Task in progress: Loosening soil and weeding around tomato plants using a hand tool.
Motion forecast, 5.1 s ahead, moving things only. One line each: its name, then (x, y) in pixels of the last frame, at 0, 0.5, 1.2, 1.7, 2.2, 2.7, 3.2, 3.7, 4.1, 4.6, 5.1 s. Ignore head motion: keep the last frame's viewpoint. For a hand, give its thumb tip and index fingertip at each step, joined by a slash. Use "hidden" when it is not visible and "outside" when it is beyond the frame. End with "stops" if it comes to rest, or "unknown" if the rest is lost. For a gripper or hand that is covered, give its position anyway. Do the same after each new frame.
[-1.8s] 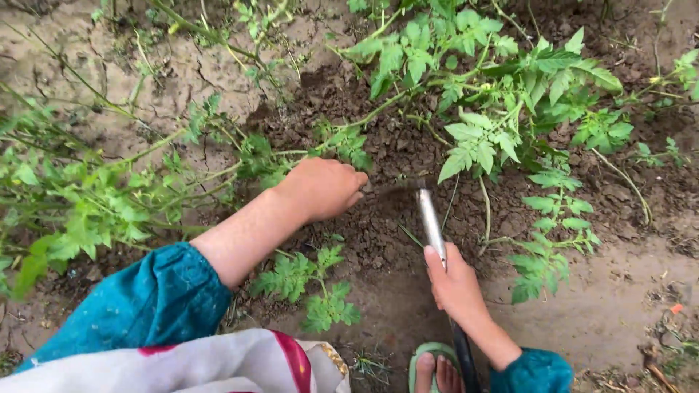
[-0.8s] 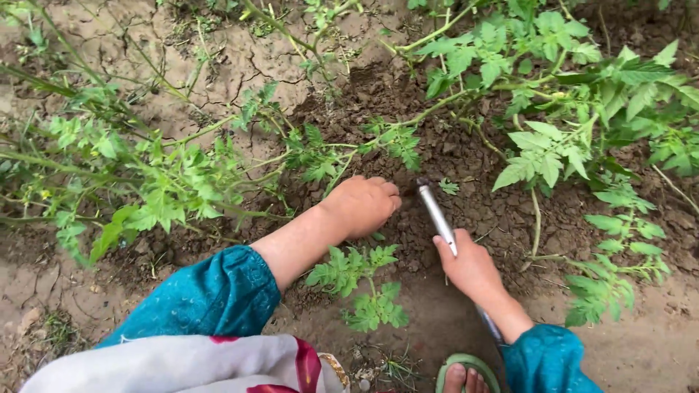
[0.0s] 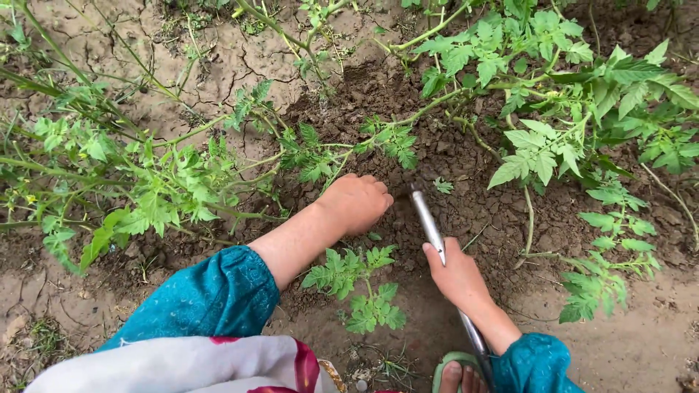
metal-handled hand hoe: (441, 257) (439, 256) (464, 254) (369, 182) (285, 154) (308, 155) (325, 165) (304, 188) (321, 207) (288, 167) (286, 161)
left hand: (371, 210)/(377, 205) (370, 209)/(376, 204) (235, 179)/(238, 159) (188, 238)/(197, 227) (238, 196)/(223, 182) (188, 217)/(201, 211) (193, 312)/(185, 301) (323, 303)/(323, 299) (214, 76)/(212, 72) (220, 221)/(220, 230) (229, 217)/(228, 229)
right hand: (430, 244)/(443, 247) (426, 250)/(442, 251) (450, 249)/(463, 247) (342, 183)/(364, 185) (228, 144)/(276, 139) (259, 142)/(282, 144) (274, 170)/(300, 167) (267, 187)/(287, 185) (289, 210)/(295, 198) (243, 153)/(266, 163) (246, 166)/(259, 163)

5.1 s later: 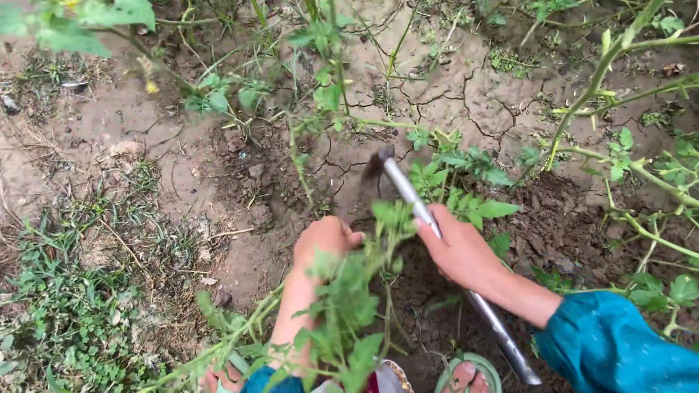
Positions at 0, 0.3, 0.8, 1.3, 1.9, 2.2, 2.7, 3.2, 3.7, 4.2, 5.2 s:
metal-handled hand hoe: (450, 253) (444, 276) (433, 253) (444, 249) (462, 243) (480, 240) (490, 277) (489, 282) (483, 270) (486, 253) (520, 222)
left hand: (352, 233)/(340, 237) (351, 224)/(342, 215) (325, 188)/(321, 178) (326, 192)/(322, 182) (346, 191)/(343, 179) (353, 194)/(350, 182) (373, 194)/(370, 181) (382, 197)/(380, 183) (377, 200)/(375, 187) (376, 202)/(375, 190) (404, 191)/(403, 182)
right hand: (416, 229)/(421, 224) (417, 236)/(427, 251) (382, 217)/(396, 221) (398, 216)/(415, 225) (425, 194)/(439, 197) (445, 204)/(466, 208) (447, 218)/(463, 226) (442, 241)/(457, 249) (440, 239)/(457, 247) (455, 248)/(477, 250) (496, 215)/(507, 206)

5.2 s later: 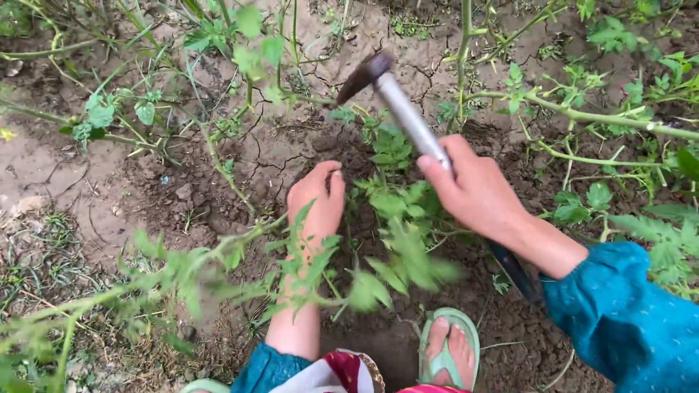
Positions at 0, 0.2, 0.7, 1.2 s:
metal-handled hand hoe: (446, 172) (474, 174) (465, 175) (452, 174)
left hand: (336, 172)/(334, 163) (392, 154)/(389, 139) (376, 199)/(373, 166) (364, 215)/(364, 187)
right hand: (421, 171)/(433, 160) (450, 150)/(463, 148) (440, 150)/(451, 160) (427, 141)/(438, 158)

